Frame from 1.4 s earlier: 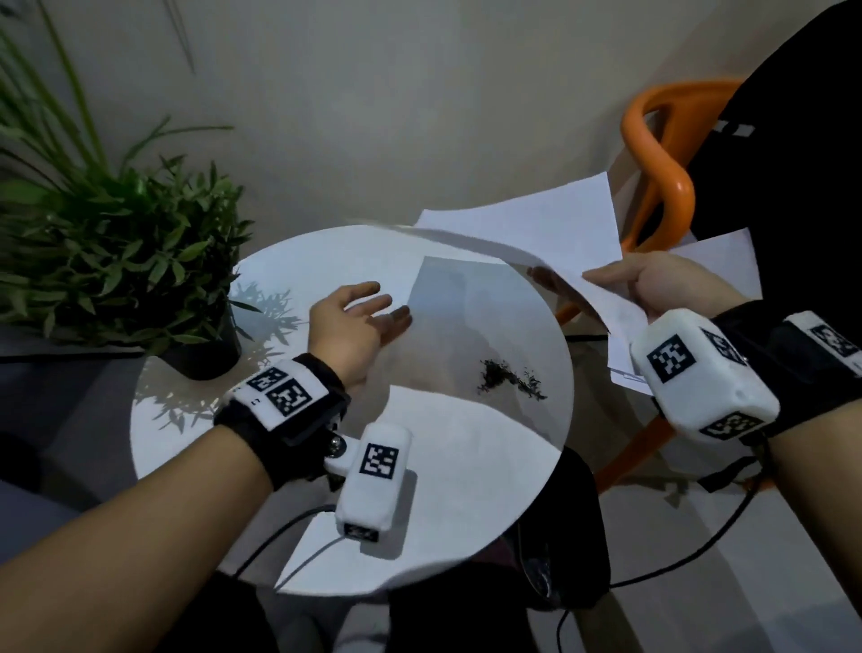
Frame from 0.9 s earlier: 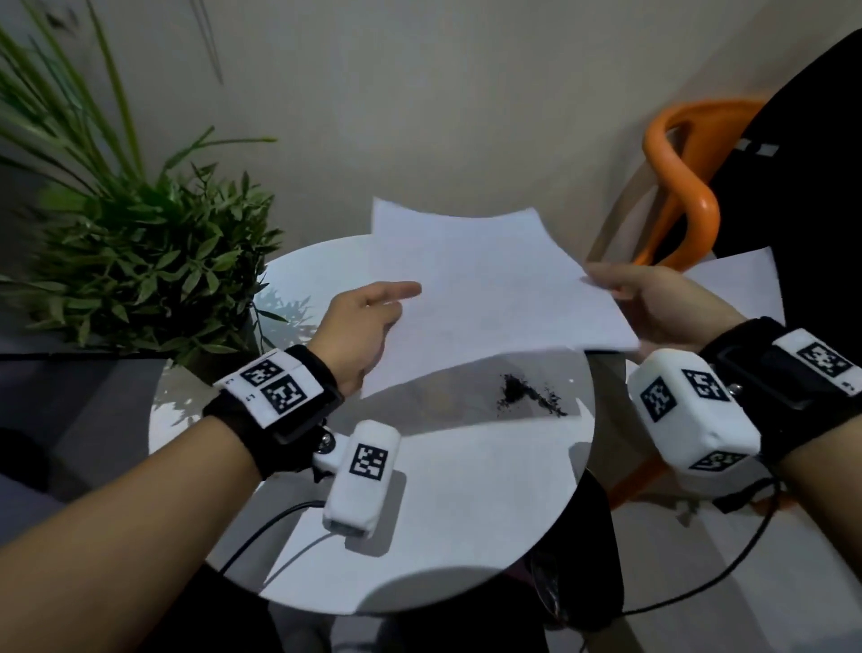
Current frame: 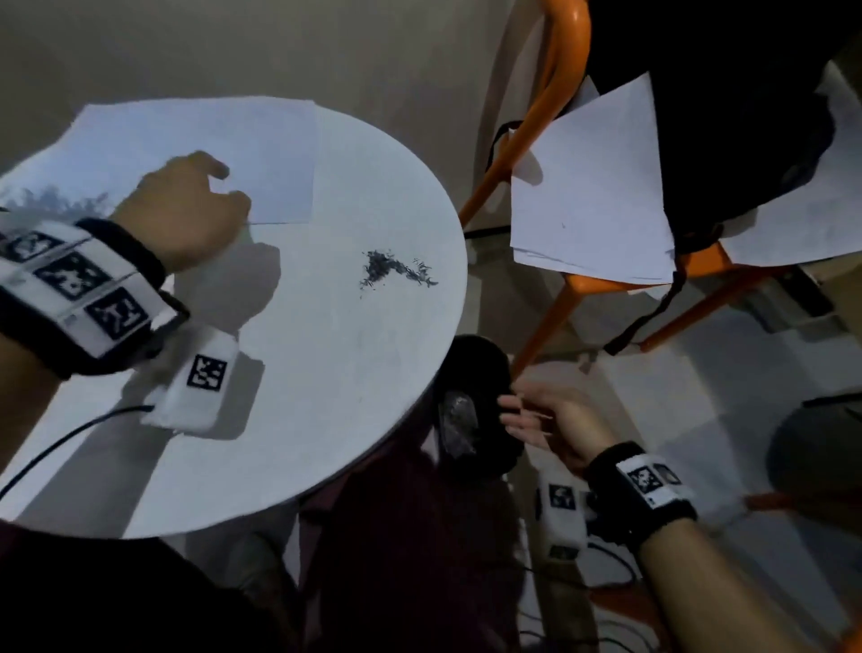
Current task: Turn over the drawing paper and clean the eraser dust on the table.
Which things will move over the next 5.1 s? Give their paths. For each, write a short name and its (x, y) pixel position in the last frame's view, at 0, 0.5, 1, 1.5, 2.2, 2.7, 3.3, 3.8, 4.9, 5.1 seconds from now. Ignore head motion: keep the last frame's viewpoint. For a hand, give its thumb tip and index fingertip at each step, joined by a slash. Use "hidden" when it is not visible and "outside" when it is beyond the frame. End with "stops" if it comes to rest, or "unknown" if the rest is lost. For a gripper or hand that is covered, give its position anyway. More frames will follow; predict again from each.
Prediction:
small black waste bin: (473, 407) (478, 406) (498, 387) (494, 382) (497, 376) (501, 384) (491, 375) (503, 378) (497, 378) (503, 383)
left hand: (238, 200)/(235, 184) (398, 263)/(372, 258) (465, 275)/(443, 236) (458, 280)/(419, 249) (479, 278)/(460, 264) (498, 316)/(488, 279) (460, 308)/(425, 259) (511, 357)/(495, 328) (477, 300)/(435, 250) (498, 331)/(441, 287)
right hand: (519, 390)/(509, 392) (465, 463)/(467, 458) (494, 450)/(477, 443) (483, 437)/(474, 435) (484, 428)/(476, 433) (486, 425)/(474, 428) (487, 419)/(470, 417) (486, 416)/(477, 416) (484, 425)/(467, 423) (480, 429)/(474, 432)

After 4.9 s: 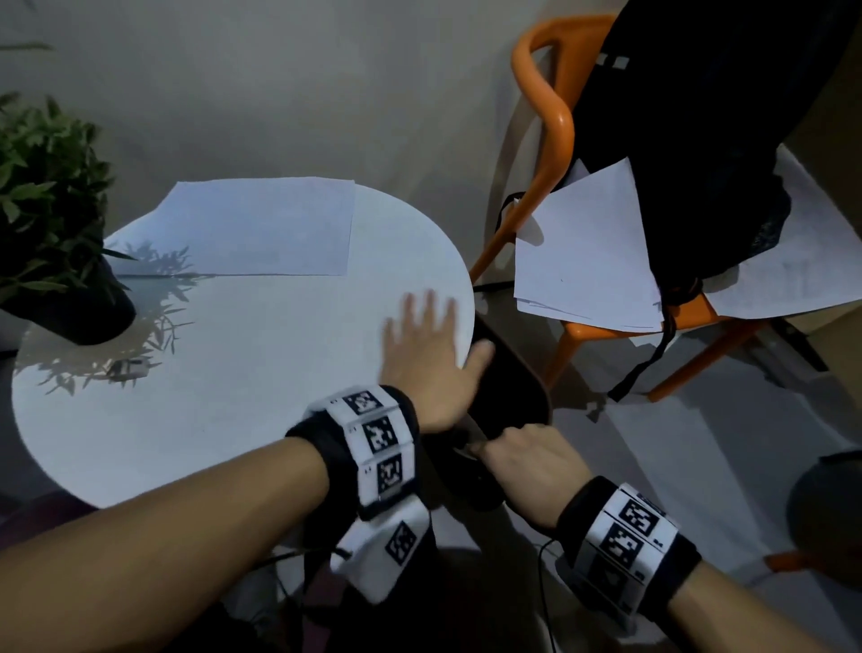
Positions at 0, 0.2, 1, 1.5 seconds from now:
left hand: (481, 339)/(447, 298) (499, 365)/(452, 329) (454, 291)/(416, 274) (479, 371)/(487, 340)

